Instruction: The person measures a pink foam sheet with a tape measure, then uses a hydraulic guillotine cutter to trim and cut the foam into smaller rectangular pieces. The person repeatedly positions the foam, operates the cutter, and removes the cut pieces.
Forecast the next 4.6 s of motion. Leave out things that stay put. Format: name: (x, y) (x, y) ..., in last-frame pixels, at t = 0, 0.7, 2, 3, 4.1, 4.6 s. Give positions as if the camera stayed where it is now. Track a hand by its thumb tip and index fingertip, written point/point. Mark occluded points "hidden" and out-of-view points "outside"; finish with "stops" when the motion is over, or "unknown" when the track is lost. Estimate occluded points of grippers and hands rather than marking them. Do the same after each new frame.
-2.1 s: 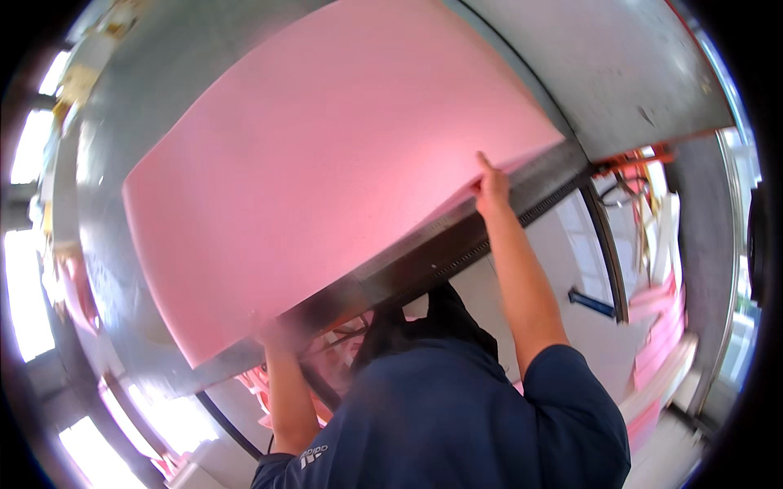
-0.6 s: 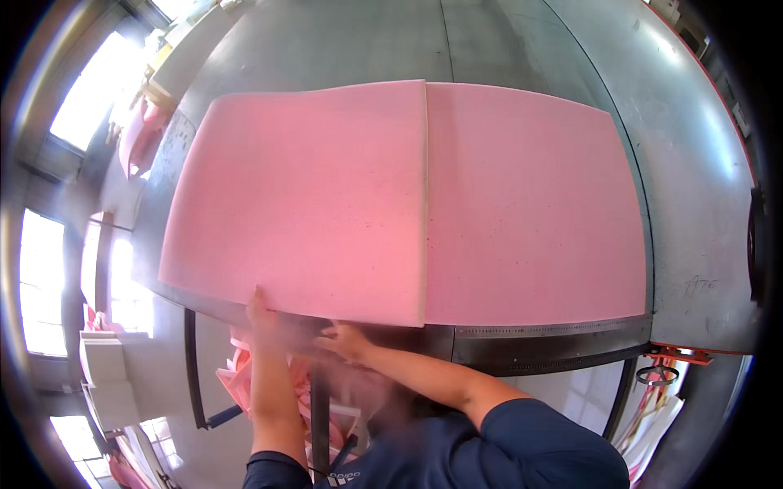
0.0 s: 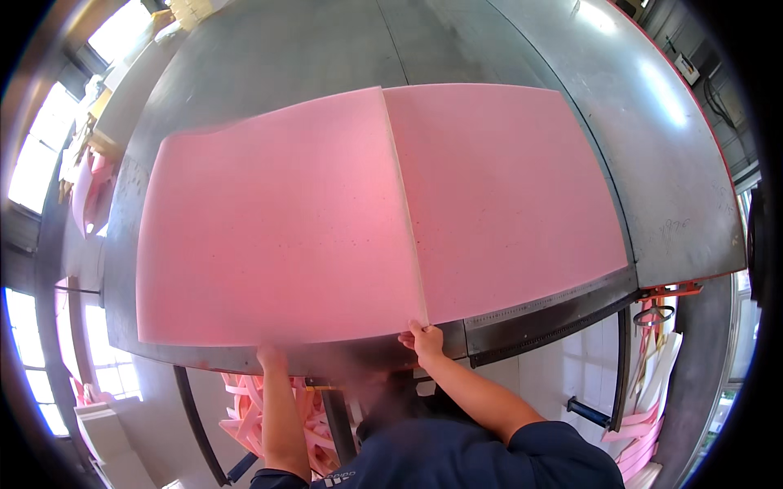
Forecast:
large folded pink foam sheet: (361, 214) (389, 234) (410, 207) (320, 242) (317, 232) (369, 233)
left hand: (267, 328)/(265, 322) (228, 318)/(234, 317) (250, 316)/(256, 311) (243, 334)/(247, 337) (254, 319)/(253, 325) (275, 339)/(269, 337)
right hand: (412, 320)/(407, 328) (431, 314)/(421, 324) (512, 288)/(507, 294) (436, 292)/(446, 272) (439, 289)/(449, 279) (436, 344)/(443, 331)

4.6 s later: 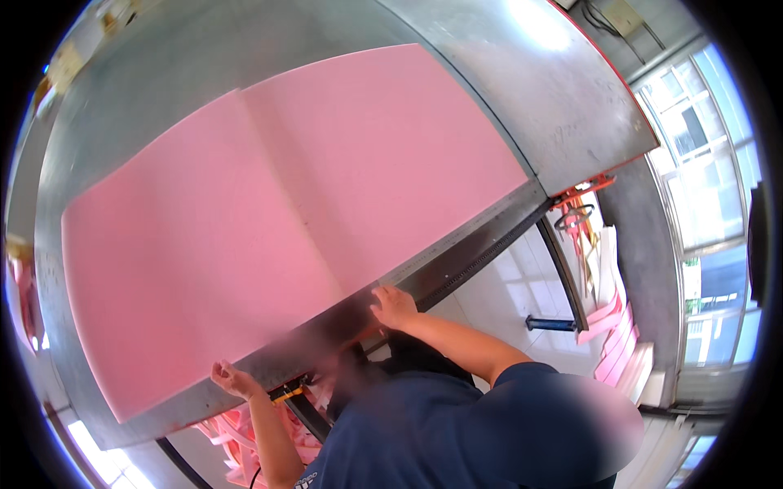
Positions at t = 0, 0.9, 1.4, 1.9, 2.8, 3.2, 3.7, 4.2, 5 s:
large folded pink foam sheet: (269, 220) (322, 178) (331, 168) (290, 174) (289, 204) (289, 205) (320, 212) (324, 208) (322, 230)
sliding metal cutter table: (214, 73) (214, 73) (214, 73) (255, 45) (252, 82) (255, 72) (270, 62) (290, 90) (277, 123)
left hand: (221, 362)/(216, 363) (280, 278)/(252, 275) (291, 286)/(267, 280) (306, 300)/(284, 291) (304, 289)/(283, 279) (308, 293)/(288, 283) (300, 312)/(282, 304) (312, 328)/(296, 322) (338, 316)/(324, 313)
right hand: (374, 307)/(376, 292) (428, 228)/(435, 209) (434, 239)/(440, 219) (437, 236)/(443, 214) (438, 225)/(445, 204) (441, 229)/(448, 208) (446, 233)/(455, 214) (434, 245)/(443, 223) (438, 230)/(445, 211)

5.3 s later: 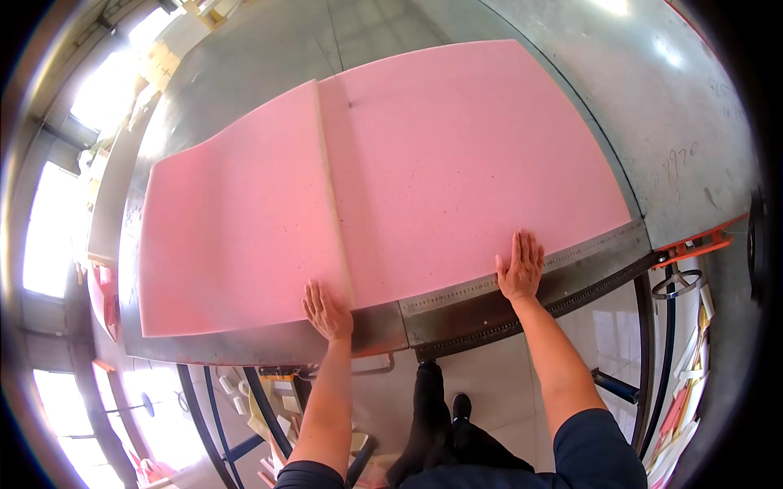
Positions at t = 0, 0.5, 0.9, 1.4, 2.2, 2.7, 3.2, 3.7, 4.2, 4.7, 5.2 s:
large folded pink foam sheet: (355, 196) (355, 210) (403, 197) (412, 223) (405, 254) (377, 259) (346, 252) (338, 254) (330, 256) (323, 254) (271, 268)
sliding metal cutter table: (318, 55) (307, 62) (316, 63) (307, 83) (298, 82) (300, 101) (262, 123) (277, 124) (266, 128) (270, 125) (251, 120)
left hand: (336, 296)/(322, 282) (338, 324)/(323, 310) (345, 312)/(332, 300) (339, 328)/(326, 318) (421, 398)/(405, 380) (428, 410)/(416, 396) (438, 415)/(427, 398) (440, 426)/(430, 411) (445, 416)/(439, 406) (448, 417)/(440, 413) (441, 398)/(433, 395)
right hand: (502, 258)/(520, 233) (502, 283)/(520, 258) (505, 263)/(522, 242) (500, 271)/(521, 247) (514, 276)/(534, 250) (518, 287)/(534, 259) (518, 288)/(533, 259) (520, 296)/(531, 268) (525, 296)/(534, 267) (524, 295)/(533, 267) (528, 281)/(533, 261)

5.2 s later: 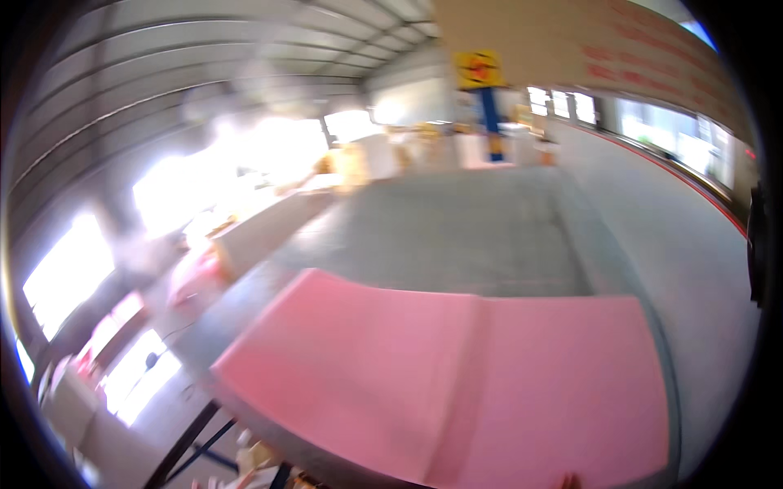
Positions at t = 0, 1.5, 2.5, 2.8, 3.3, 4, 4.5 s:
large folded pink foam sheet: (391, 373) (341, 398) (349, 391) stops
rectangular pink foam piece: hidden (580, 435) (626, 443) (630, 447) (616, 356) (597, 414) (688, 427)
sliding metal cutter table: (447, 257) (485, 279) stops
left hand: outside (254, 435)/(253, 438) outside/(510, 488) outside outside outside (692, 431)/(699, 413)
right hand: outside/(561, 484) (399, 482)/(429, 466) unknown

